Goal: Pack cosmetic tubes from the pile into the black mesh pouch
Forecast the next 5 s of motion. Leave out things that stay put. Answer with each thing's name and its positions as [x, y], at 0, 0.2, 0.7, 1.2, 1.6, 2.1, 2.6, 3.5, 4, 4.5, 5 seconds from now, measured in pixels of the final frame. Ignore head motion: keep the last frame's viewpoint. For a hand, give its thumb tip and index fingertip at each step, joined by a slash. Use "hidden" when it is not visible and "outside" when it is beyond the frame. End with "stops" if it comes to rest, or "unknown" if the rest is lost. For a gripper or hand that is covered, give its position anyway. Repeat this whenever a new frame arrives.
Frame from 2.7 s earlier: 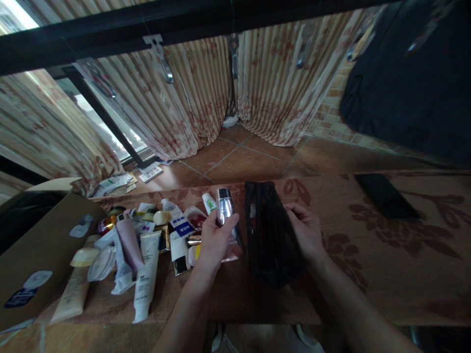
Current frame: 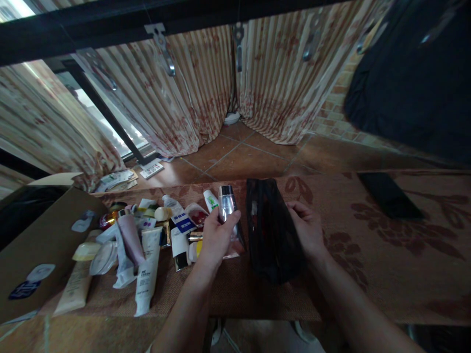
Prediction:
left hand: [240, 212]/[233, 216] [240, 212]/[233, 217] [240, 212]/[233, 217] [240, 212]/[233, 217] [239, 211]/[233, 217] [233, 207]/[234, 215] [228, 205]/[233, 214] [225, 205]/[233, 211] [221, 204]/[230, 214] unknown

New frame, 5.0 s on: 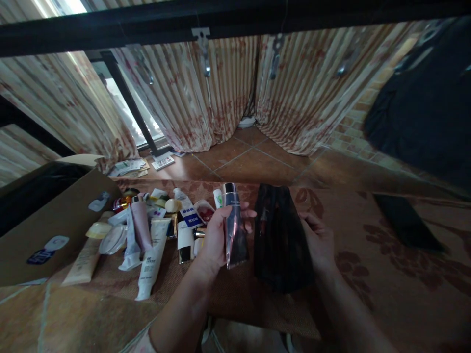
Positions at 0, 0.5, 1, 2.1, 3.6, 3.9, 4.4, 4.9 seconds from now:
left hand: [233, 207]/[248, 204] [229, 205]/[250, 204] [227, 202]/[249, 204] [228, 201]/[247, 205] [223, 199]/[247, 204] [228, 202]/[247, 205] [232, 204]/[248, 211] [232, 203]/[246, 216]

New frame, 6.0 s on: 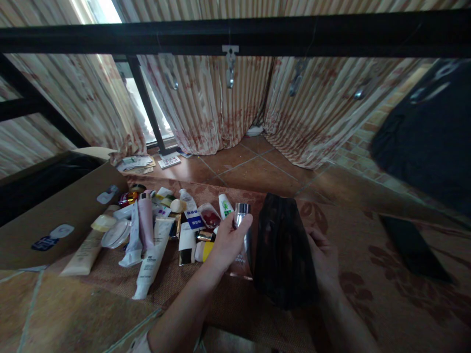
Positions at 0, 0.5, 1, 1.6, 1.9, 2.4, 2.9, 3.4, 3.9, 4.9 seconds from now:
shiny silver-pink cosmetic tube: [242, 240] [241, 242] [240, 247] [241, 250] [242, 250] [242, 251] [242, 252] [242, 252] stops
left hand: [251, 216]/[247, 226] [246, 216]/[246, 220] [248, 216]/[244, 223] [244, 212]/[247, 226] [243, 211]/[244, 226] [242, 211]/[245, 227] [241, 212]/[246, 228] [242, 212]/[246, 228] [242, 212]/[246, 224] [247, 224]/[248, 214]

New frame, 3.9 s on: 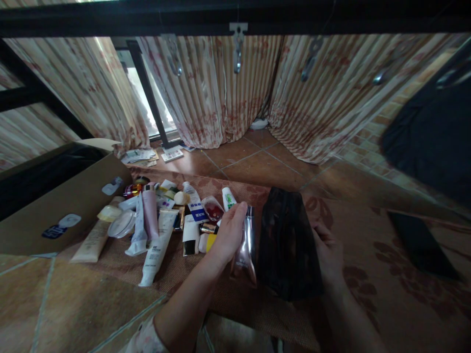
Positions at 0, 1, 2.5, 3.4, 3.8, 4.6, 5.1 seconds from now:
left hand: [246, 204]/[250, 217] [251, 217]/[252, 207] [253, 209]/[250, 206] [255, 210]/[252, 207] stops

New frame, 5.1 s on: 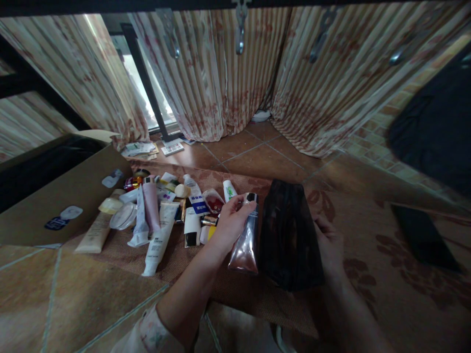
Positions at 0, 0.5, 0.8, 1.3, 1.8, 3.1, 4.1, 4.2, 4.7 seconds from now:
left hand: [257, 204]/[254, 200] [257, 204]/[254, 201] [257, 203]/[254, 200] [253, 201]/[253, 199] [248, 203]/[248, 208] stops

